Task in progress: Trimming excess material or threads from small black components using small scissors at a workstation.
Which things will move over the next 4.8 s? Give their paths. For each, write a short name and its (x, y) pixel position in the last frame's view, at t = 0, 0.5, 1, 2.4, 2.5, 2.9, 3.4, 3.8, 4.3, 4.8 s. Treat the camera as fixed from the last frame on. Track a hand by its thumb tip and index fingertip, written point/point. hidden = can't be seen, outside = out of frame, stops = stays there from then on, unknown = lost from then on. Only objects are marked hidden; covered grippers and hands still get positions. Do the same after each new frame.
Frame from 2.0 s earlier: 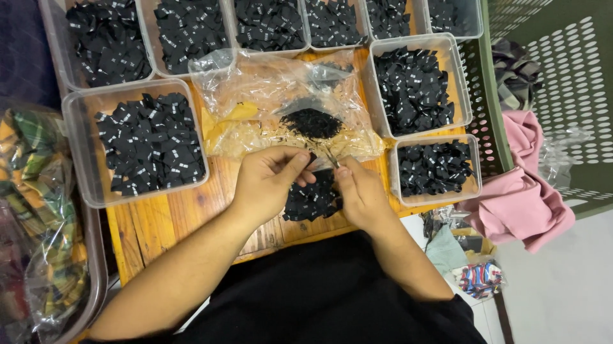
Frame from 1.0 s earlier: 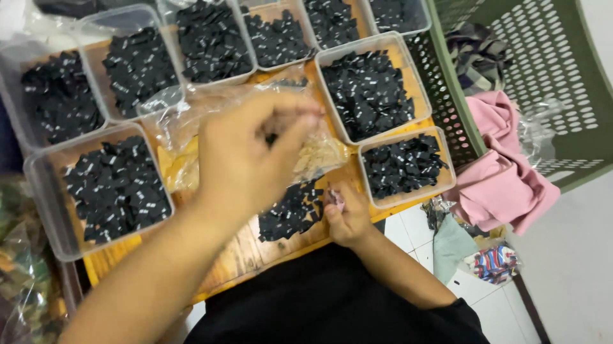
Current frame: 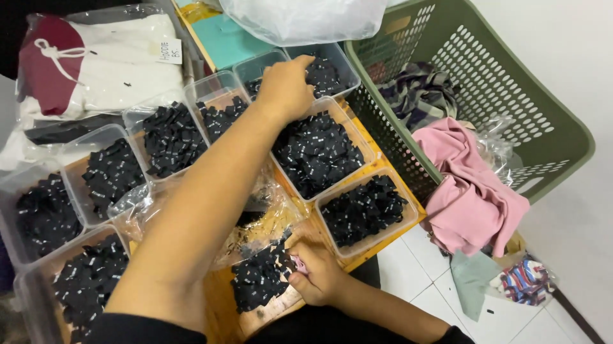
small pink thread snips: (297, 262) (296, 254) (295, 249) (279, 254) (269, 256) (258, 258) (254, 256) (254, 250) stops
small black label: hidden hidden hidden (232, 268) (231, 267) (227, 262) (223, 262) (226, 255) stops
left hand: (306, 86)/(312, 56) (210, 194)/(219, 186) (232, 291)/(232, 281) (230, 274)/(234, 269) (225, 270)/(232, 262) (222, 267)/(227, 259) (219, 260)/(224, 257) (222, 257)/(227, 254) stops
right hand: (291, 276)/(291, 267) (295, 263)/(292, 263) (299, 258)/(292, 258) (282, 261)/(280, 260) (277, 262)/(270, 260) (261, 264)/(262, 260) (259, 259)/(260, 259) (259, 254)/(263, 258) (254, 251)/(264, 263) (260, 253)/(264, 264)

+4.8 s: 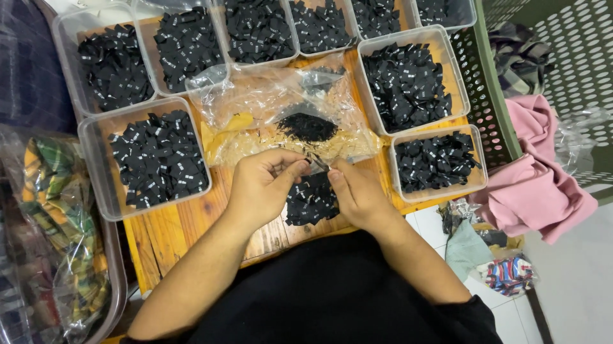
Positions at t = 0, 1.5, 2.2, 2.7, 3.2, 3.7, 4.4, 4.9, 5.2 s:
small pink thread snips: (326, 167) (331, 161) (325, 166) (320, 167) (319, 168) (317, 168) stops
left hand: (304, 161)/(309, 156) (302, 162)/(305, 151) (296, 158)/(299, 146) (302, 161)/(303, 153) stops
right hand: (335, 171)/(330, 183) (345, 165)/(334, 181) (335, 170)/(326, 185) (326, 171)/(323, 175) (323, 172)/(318, 175) (322, 172)/(317, 177) (321, 171)/(318, 180) stops

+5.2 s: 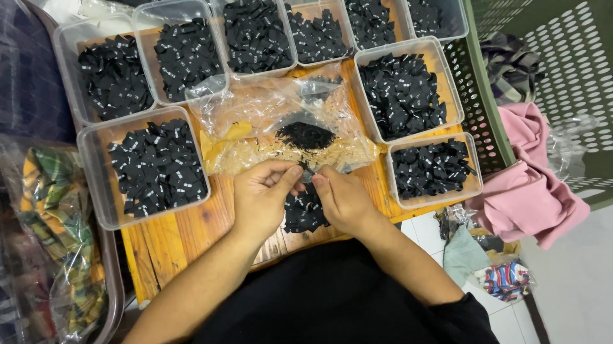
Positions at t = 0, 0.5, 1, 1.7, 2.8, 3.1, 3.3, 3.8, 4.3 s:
small pink thread snips: (311, 173) (321, 170) (346, 189) hidden (362, 197) (363, 195) (362, 196) (365, 191) (345, 189)
small black label: hidden hidden hidden hidden hidden hidden hidden (311, 210) (324, 177)
left hand: (297, 167)/(299, 162) (297, 167)/(298, 159) (315, 189)/(306, 162) (421, 181)/(430, 178) (291, 221)/(293, 209) (297, 219)/(304, 211) (300, 219)/(305, 216) (313, 216)/(315, 204) (320, 179)/(327, 171)
right hand: (320, 173)/(318, 189) (332, 174)/(324, 184) (343, 196)/(347, 190) (358, 207)/(362, 204) (356, 206)/(358, 196) (359, 202)/(361, 193) (357, 202)/(360, 193) (366, 197)/(362, 194) (347, 195)/(340, 195)

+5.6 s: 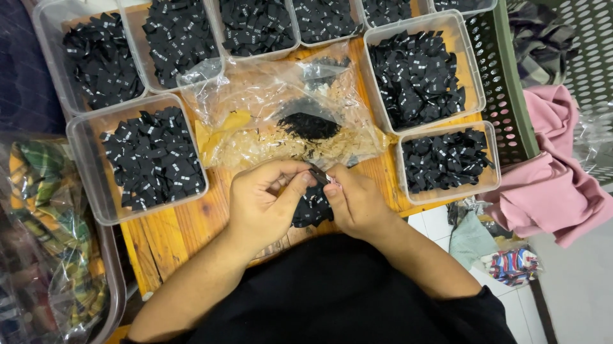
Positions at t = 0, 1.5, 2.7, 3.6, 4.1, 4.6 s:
small pink thread snips: (325, 177) (322, 176) (320, 175) (320, 174) (317, 168) (324, 156)
small black label: (313, 172) (310, 171) (309, 171) (309, 171) (307, 165) (307, 158)
left hand: (307, 172)/(311, 167) (307, 168)/(310, 173) (304, 170)/(308, 172) (305, 171)/(310, 174) (303, 166)/(307, 164) (302, 163)/(307, 155)
right hand: (331, 182)/(325, 182) (326, 181)/(326, 189) (325, 179)/(325, 189) (326, 180)/(325, 186) (324, 175)/(327, 181) (334, 164)/(334, 178)

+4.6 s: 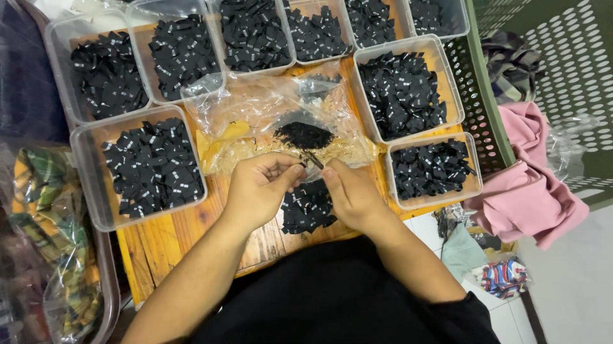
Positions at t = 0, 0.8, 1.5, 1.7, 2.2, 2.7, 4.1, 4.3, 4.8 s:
small pink thread snips: (318, 163) (330, 170) (324, 171) (320, 172) (316, 174) (336, 171) (363, 196) stops
left hand: (298, 169)/(303, 161) (298, 166)/(298, 158) (298, 168)/(298, 157) (299, 166)/(301, 156) (299, 169)/(300, 161) (282, 163)/(300, 156) (263, 83)/(265, 61) (298, 186)/(308, 179) (288, 218)/(287, 205)
right hand: (327, 170)/(327, 184) (346, 172)/(333, 195) (337, 174)/(326, 193) (332, 175)/(322, 187) (325, 179)/(319, 182) (348, 173)/(328, 188) (370, 209)/(353, 205) (376, 213)/(353, 207) (377, 215)/(353, 208)

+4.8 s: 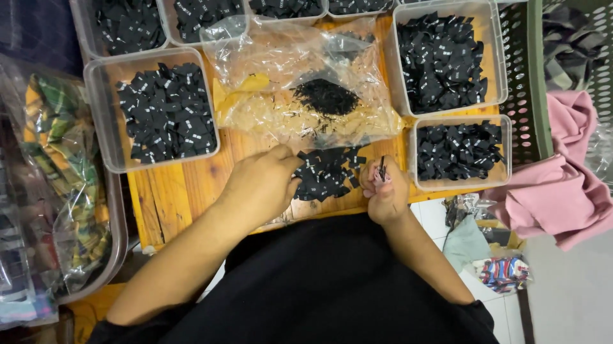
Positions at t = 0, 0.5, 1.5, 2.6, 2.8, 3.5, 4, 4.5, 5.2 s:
small pink thread snips: (382, 173) (381, 170) (362, 142) (333, 141) (333, 140) (328, 132) (337, 129) stops
small black label: hidden (305, 162) (330, 137) (323, 131) (324, 130) (321, 125) (314, 119) (314, 131) (315, 126)
left hand: (298, 182)/(299, 169) (302, 171)/(313, 155) (328, 140)/(331, 127) (318, 132)/(321, 125) (317, 132)/(320, 125) (315, 123)/(319, 119) (311, 126)/(313, 114) (312, 131)/(316, 119) (313, 130)/(307, 118)
right hand: (393, 189)/(368, 180) (390, 186)/(367, 179) (335, 136)/(337, 136) (342, 147)/(333, 147) (342, 146)/(332, 149) (339, 133)/(333, 153) (349, 134)/(339, 150) (354, 134)/(342, 153) (349, 138)/(334, 156)

